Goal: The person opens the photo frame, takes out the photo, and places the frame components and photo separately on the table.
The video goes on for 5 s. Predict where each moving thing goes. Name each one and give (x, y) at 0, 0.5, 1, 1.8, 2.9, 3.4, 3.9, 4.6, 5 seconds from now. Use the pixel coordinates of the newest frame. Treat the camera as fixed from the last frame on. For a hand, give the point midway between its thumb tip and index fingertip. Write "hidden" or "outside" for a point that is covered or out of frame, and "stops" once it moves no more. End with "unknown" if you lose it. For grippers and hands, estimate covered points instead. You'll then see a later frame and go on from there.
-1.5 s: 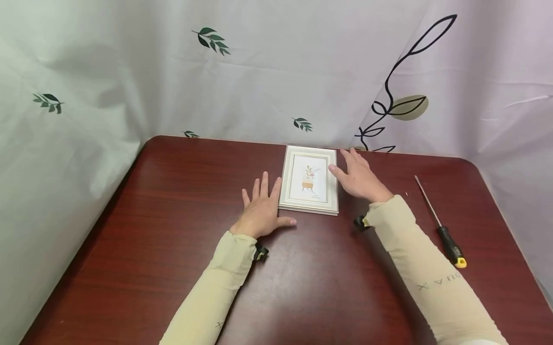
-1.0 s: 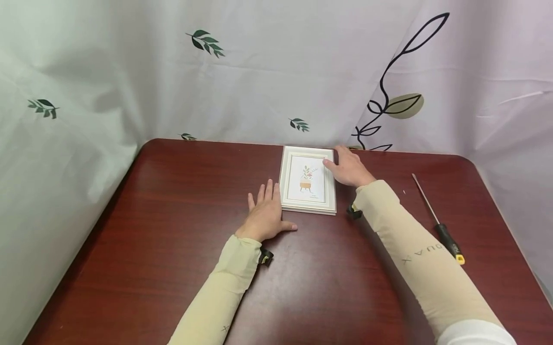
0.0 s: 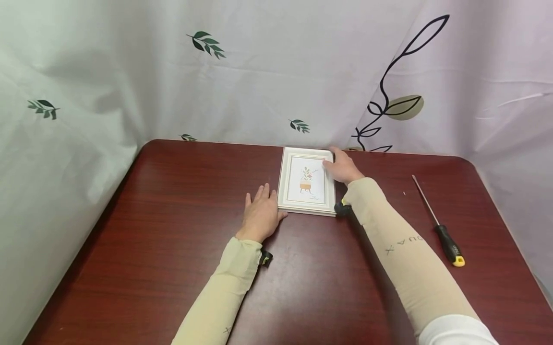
left hand: (277, 203) (277, 204) (273, 202) (273, 202) (273, 194) (277, 187) (278, 184) (297, 192) (304, 198)
right hand: (325, 153) (325, 155) (330, 155) (338, 157) (337, 164) stops

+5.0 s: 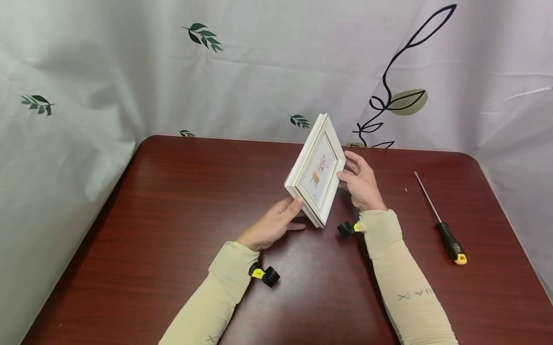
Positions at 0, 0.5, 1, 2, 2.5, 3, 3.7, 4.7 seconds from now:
white photo frame: (316, 171) (314, 172) (320, 173) (332, 175) (333, 178) (331, 179) (327, 180) (321, 182)
left hand: (304, 195) (306, 200) (310, 204) (316, 211) (314, 212) (313, 213) (307, 209) (297, 206)
right hand: (339, 161) (336, 161) (334, 161) (348, 144) (351, 142) (350, 143) (354, 140) (350, 148)

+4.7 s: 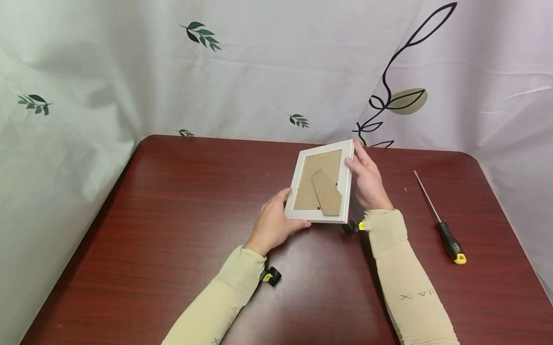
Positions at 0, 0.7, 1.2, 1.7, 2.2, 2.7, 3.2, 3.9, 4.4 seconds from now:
left hand: (296, 206) (293, 205) (292, 204) (293, 205) (292, 214) (292, 216) (293, 214) (293, 212) (288, 189)
right hand: (349, 148) (342, 152) (342, 156) (343, 162) (343, 166) (342, 168) (343, 169) (344, 170) (345, 187)

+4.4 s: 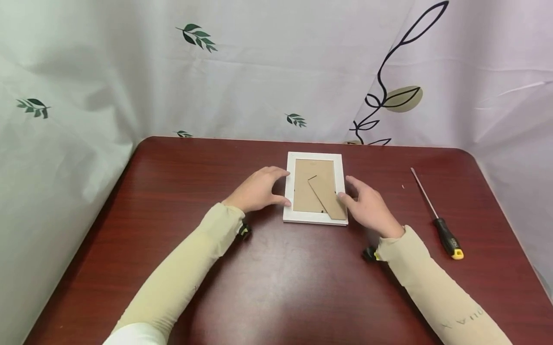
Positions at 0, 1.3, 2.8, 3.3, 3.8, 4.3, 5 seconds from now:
left hand: (286, 188) (294, 170) (295, 170) (293, 172) (286, 178) (285, 180) (285, 185)
right hand: (342, 185) (332, 213) (332, 213) (334, 212) (330, 207) (333, 196) (334, 191)

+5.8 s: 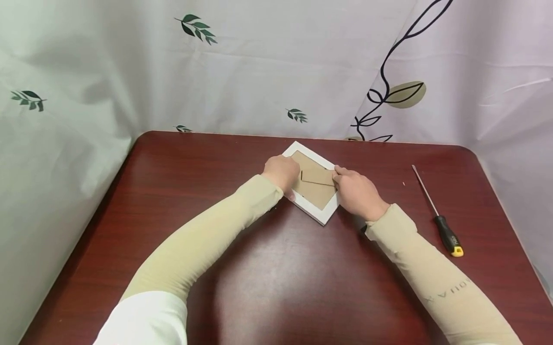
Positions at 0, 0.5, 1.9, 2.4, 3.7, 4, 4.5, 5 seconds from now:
left hand: (288, 190) (290, 193) (295, 201) (296, 200) (292, 179) (289, 183) stops
right hand: (334, 182) (330, 179) (330, 167) (329, 167) (401, 197) (437, 217) (445, 226) (439, 217)

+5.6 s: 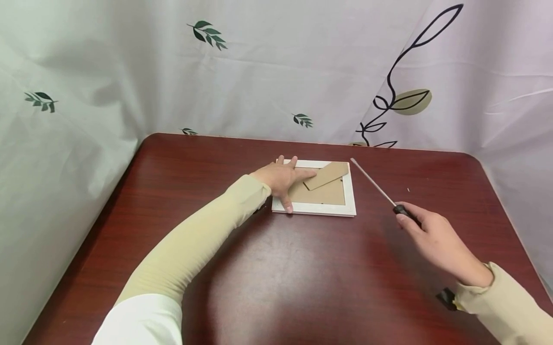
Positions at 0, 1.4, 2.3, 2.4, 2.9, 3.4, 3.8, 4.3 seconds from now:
screwdriver with black and yellow handle: (396, 206) (361, 194) (359, 194) (359, 195) (359, 195) (361, 196) (358, 200) (337, 211)
right hand: (396, 213) (368, 208) (367, 209) (367, 209) (366, 209) (363, 208) (361, 216) (343, 224)

